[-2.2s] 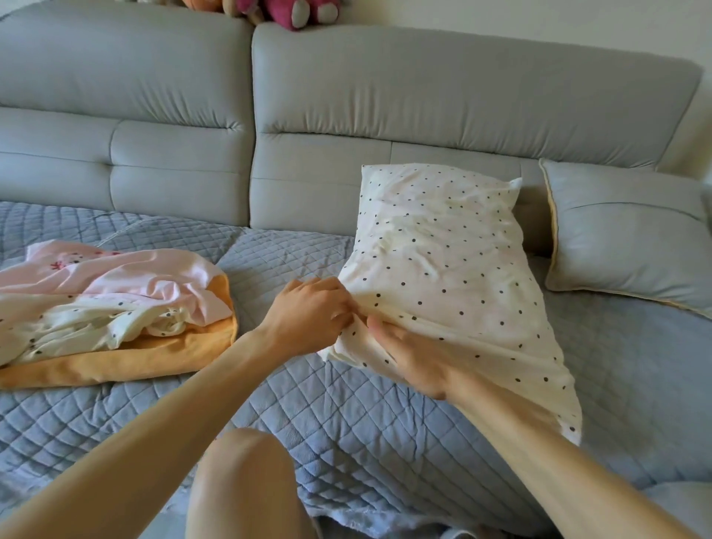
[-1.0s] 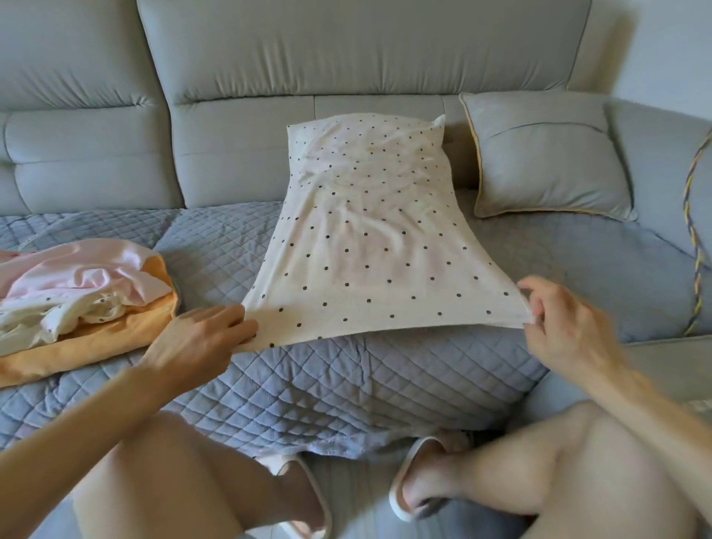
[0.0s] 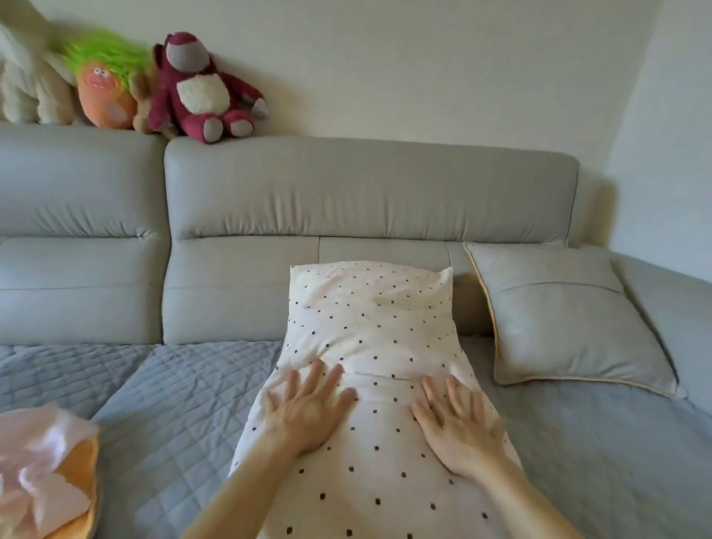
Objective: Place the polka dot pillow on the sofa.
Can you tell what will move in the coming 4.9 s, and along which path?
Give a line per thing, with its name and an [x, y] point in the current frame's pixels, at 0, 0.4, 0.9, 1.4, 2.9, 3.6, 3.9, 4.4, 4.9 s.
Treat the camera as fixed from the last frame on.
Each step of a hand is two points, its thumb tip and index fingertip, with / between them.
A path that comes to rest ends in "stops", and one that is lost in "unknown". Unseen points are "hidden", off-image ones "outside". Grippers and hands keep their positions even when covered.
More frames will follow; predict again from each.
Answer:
pillow in polka dot pillowcase: [373, 406] [372, 397] [364, 411] [426, 451] [318, 332] [300, 317] [297, 316] [310, 354] [310, 354]
left hand: [351, 390]/[342, 364] [351, 311]/[320, 299] [331, 302]/[306, 299] [313, 373]/[296, 362] [151, 283]/[137, 296] [221, 326]/[201, 297] [219, 322]/[203, 298] [202, 364]/[198, 334] outside
right hand: [413, 401]/[424, 371] [394, 330]/[433, 323] [410, 315]/[419, 313] [345, 341]/[343, 324] [392, 313]/[403, 313] [297, 332]/[312, 298] [303, 336]/[317, 304] [309, 340]/[311, 313] outside/[87, 529]

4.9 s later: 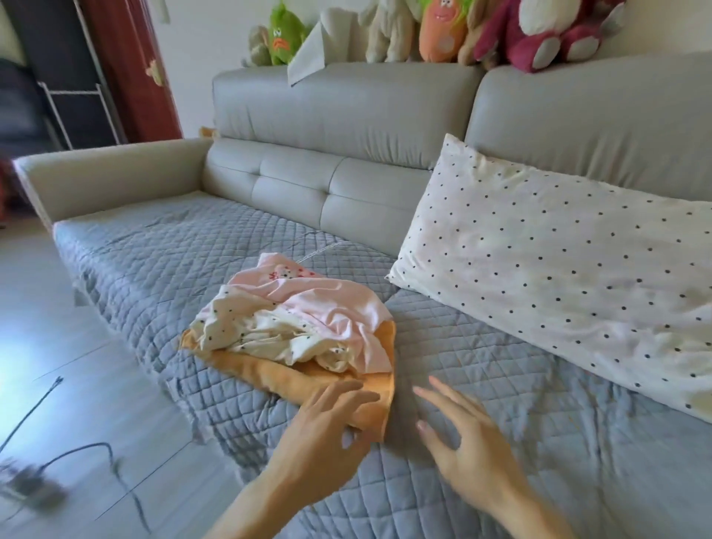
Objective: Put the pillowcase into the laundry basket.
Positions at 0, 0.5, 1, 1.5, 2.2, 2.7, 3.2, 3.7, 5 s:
orange pillowcase: [300, 383] [297, 379] [300, 350] [324, 45] [75, 13] outside outside outside outside
bunch of pink and polka dot pillowcases: [295, 317] [292, 317] [302, 318] [427, 132] [285, 64] [33, 77] outside outside [18, 75]
left hand: [377, 428]/[382, 392] [337, 405]/[346, 387] [315, 361]/[345, 336] outside outside outside outside outside outside
right hand: [416, 425]/[410, 389] [336, 365]/[326, 328] [367, 315]/[356, 309] [458, 45]/[440, 34] outside outside outside outside [21, 65]/[24, 68]

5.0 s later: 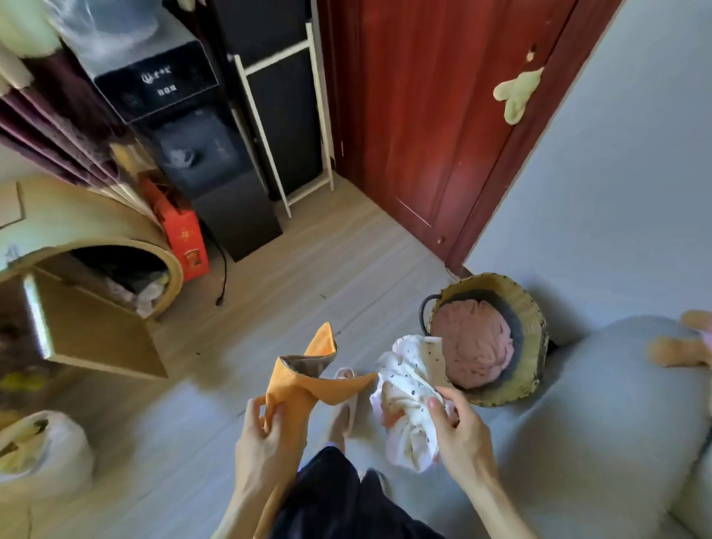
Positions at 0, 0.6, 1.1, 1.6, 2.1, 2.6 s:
orange pillowcase: [303, 387] [471, 229] [551, 234] [524, 245] [561, 257] [557, 297]
bunch of pink and polka dot pillowcases: [409, 400] [482, 332] [548, 319] [520, 312] [543, 265] [543, 265]
left hand: [279, 404]/[283, 406] [455, 227]/[452, 224] [542, 210]/[540, 212] [523, 230]/[523, 231] [556, 256]/[557, 259] [500, 262]/[499, 259]
right hand: [432, 400]/[429, 393] [498, 335]/[497, 332] [551, 314]/[555, 313] [523, 318]/[497, 329] [564, 254]/[590, 243] [565, 288]/[573, 291]

